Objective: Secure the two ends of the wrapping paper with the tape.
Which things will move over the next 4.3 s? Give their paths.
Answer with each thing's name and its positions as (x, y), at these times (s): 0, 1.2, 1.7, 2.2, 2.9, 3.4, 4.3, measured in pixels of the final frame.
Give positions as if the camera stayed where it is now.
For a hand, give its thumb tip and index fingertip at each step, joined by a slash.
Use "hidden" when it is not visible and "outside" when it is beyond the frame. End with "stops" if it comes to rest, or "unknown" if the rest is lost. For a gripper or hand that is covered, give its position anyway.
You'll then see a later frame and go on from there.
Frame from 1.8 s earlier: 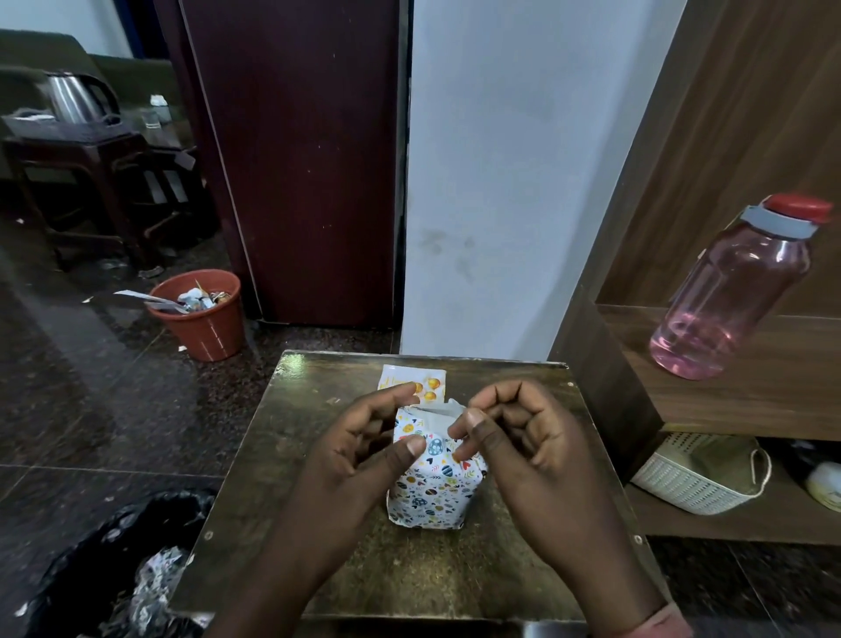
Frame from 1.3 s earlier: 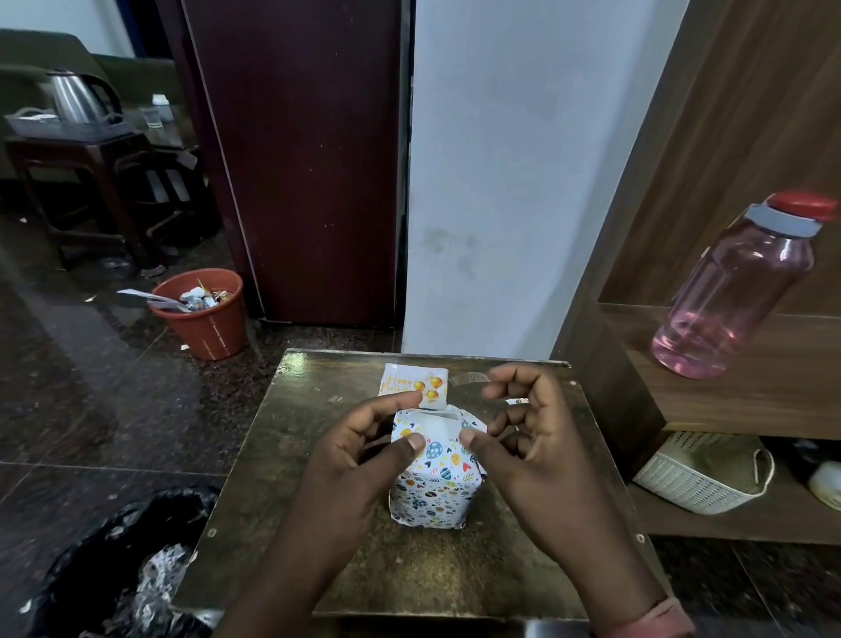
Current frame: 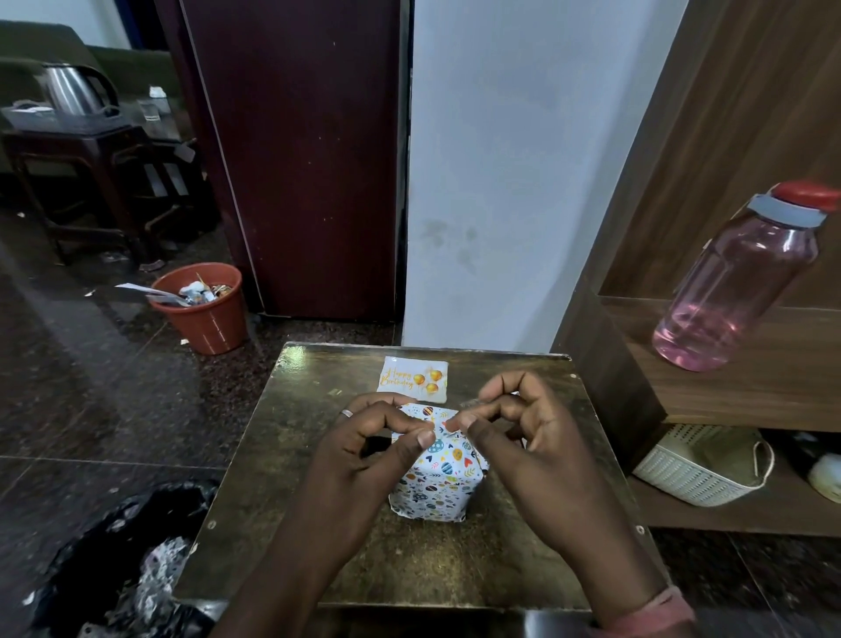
piece of clear tape: (469, 404) (439, 428) (440, 431) (435, 430) (438, 426) (438, 422) hidden
right hand: (461, 416)/(478, 399) (448, 424)/(450, 429) (446, 426)/(450, 432) (439, 431)/(444, 434) (439, 432)/(441, 400) (444, 428)/(442, 402) (440, 425)/(429, 404)

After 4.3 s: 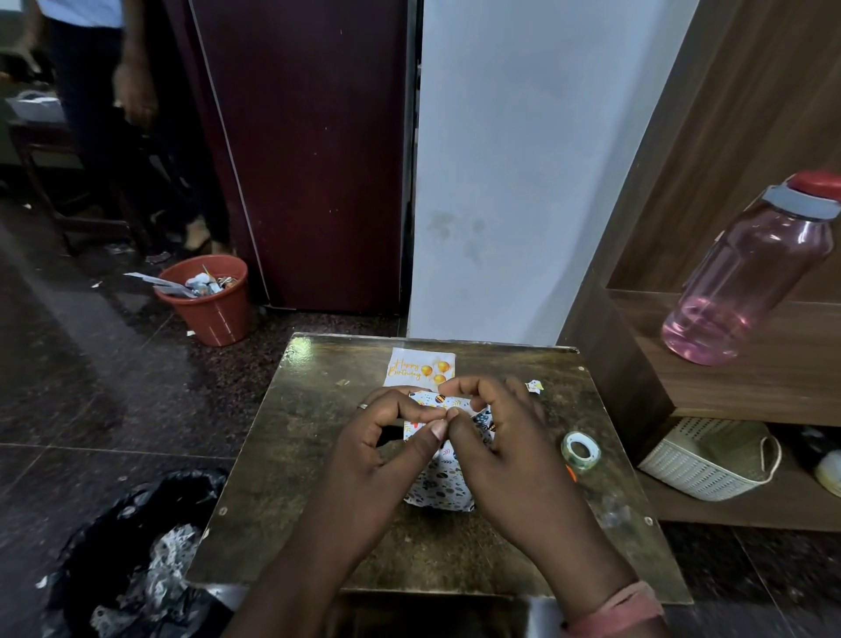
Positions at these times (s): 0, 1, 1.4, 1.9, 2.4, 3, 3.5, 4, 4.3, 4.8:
left hand: (441, 425)/(443, 422) (444, 423)/(442, 422) (443, 426)/(442, 424) (461, 465)/(430, 366) (463, 469)/(439, 386) (467, 472)/(442, 388) stops
right hand: (451, 414)/(440, 393) (452, 410)/(437, 390) (453, 409)/(437, 392) (464, 423)/(456, 389) (467, 420)/(463, 400) (459, 410)/(459, 412) (458, 414)/(461, 421) (462, 423)/(457, 415) (462, 397)/(463, 412) (456, 426)/(455, 413)

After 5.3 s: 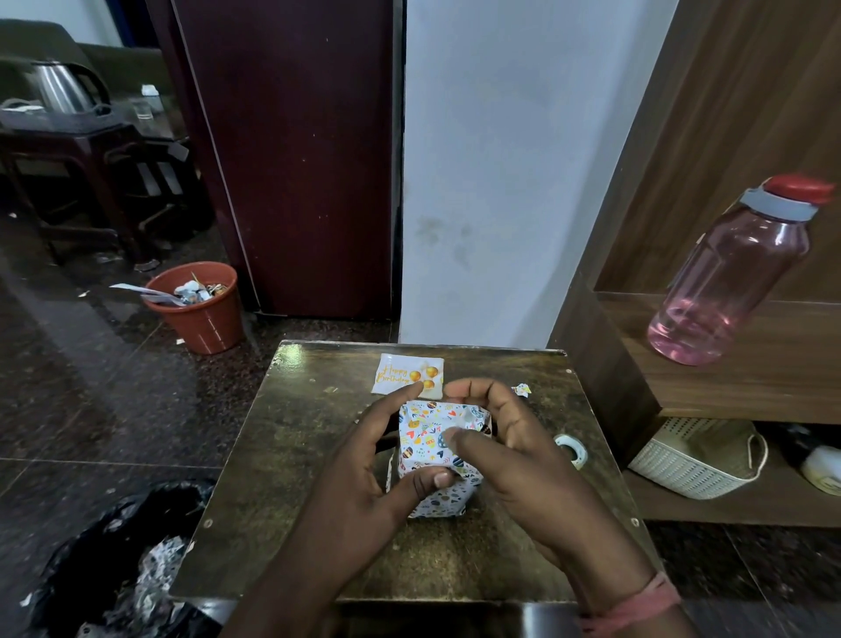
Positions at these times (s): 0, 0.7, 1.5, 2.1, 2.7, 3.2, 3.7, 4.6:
small roll of clear tape: (570, 451) (563, 453) (558, 454) (555, 447) (556, 451) (556, 450) (560, 441) (418, 392)
left hand: (453, 478)/(425, 388) (434, 459)/(400, 374) (430, 449)/(425, 397) (424, 442)/(430, 422) (423, 440)/(428, 409) (372, 409)/(387, 390) (368, 405)/(370, 387) (412, 410)/(407, 378)
right hand: (447, 434)/(442, 395) (519, 371)/(499, 384) (547, 471)/(539, 444) (552, 469)/(552, 433) (563, 468)/(543, 435) (567, 468)/(551, 434) (548, 453)/(559, 440) (427, 428)/(428, 363)

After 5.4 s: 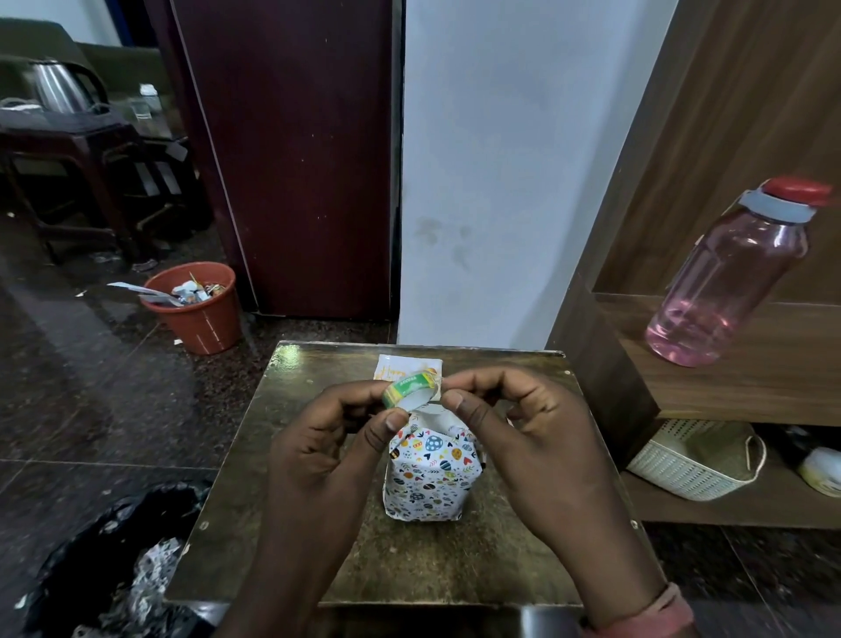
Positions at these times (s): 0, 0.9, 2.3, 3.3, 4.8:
small roll of clear tape: (411, 391) (384, 476) outside (312, 559) (309, 523)
orange-handled scissors: hidden hidden (534, 493) (406, 613) (532, 448)
left hand: (399, 415)/(397, 386) (396, 465)/(356, 466) (372, 605)/(306, 623) (360, 513)/(307, 530) (351, 482)/(299, 495)
right hand: (450, 398)/(448, 395) (484, 410)/(465, 403) (536, 493)/(552, 515) (415, 636)/outside (522, 472)/(532, 491)

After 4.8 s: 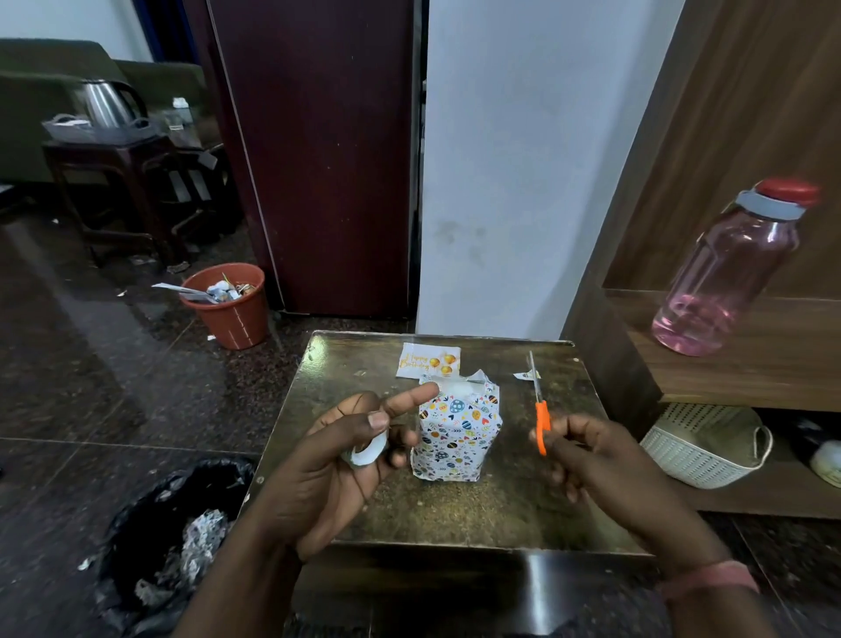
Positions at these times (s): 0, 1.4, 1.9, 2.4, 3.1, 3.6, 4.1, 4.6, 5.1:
small roll of clear tape: (367, 446) (414, 430) (415, 405) (433, 394) (573, 430) stops
orange-handled scissors: (540, 410) hidden (560, 447) (560, 447) (560, 447) (538, 442) (568, 454) (569, 479) (552, 460)
piece of clear tape: (531, 363) hidden hidden hidden (531, 410) (546, 421) (561, 432) (557, 417) (581, 403)
left hand: (397, 418)/(354, 434) (425, 450)/(396, 443) (438, 428)/(400, 421) (460, 437)/(419, 421) (493, 442)/(490, 437) (531, 489)/(529, 501) (549, 476)/(556, 472) (545, 493)/(554, 484) (564, 491)/(548, 467)
right hand: (532, 435)/(541, 452) (431, 409)/(421, 412) (432, 395)/(435, 418) (437, 413)/(447, 383) (571, 445)/(567, 426) (523, 466)/(526, 470) (539, 450)/(541, 452) (551, 426)/(542, 431) (570, 401)/(568, 405)

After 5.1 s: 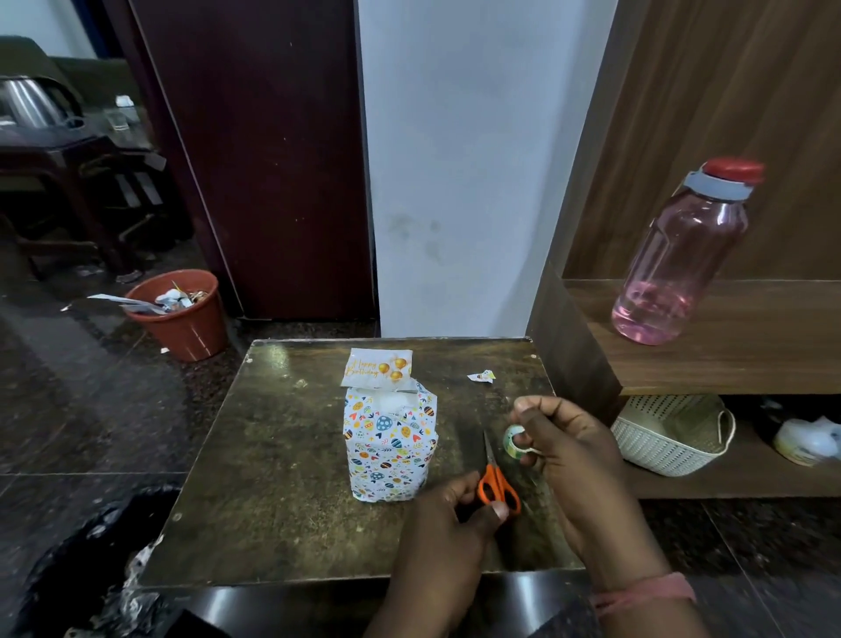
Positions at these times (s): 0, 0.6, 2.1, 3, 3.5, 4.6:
orange-handled scissors: (493, 475) (479, 504) stops
piece of clear tape: (513, 414) (423, 438) (355, 414) hidden hidden hidden
left hand: (511, 506)/(498, 478) (352, 409)/(316, 351) (380, 429)/(386, 417) (380, 432)/(379, 431) (376, 428)/(379, 406) (346, 421)/(369, 389)
right hand: (517, 406)/(513, 410) (444, 438)/(445, 443) (405, 411)/(413, 425) (388, 436)/(384, 445) (390, 446)/(368, 423) (416, 421)/(417, 419)

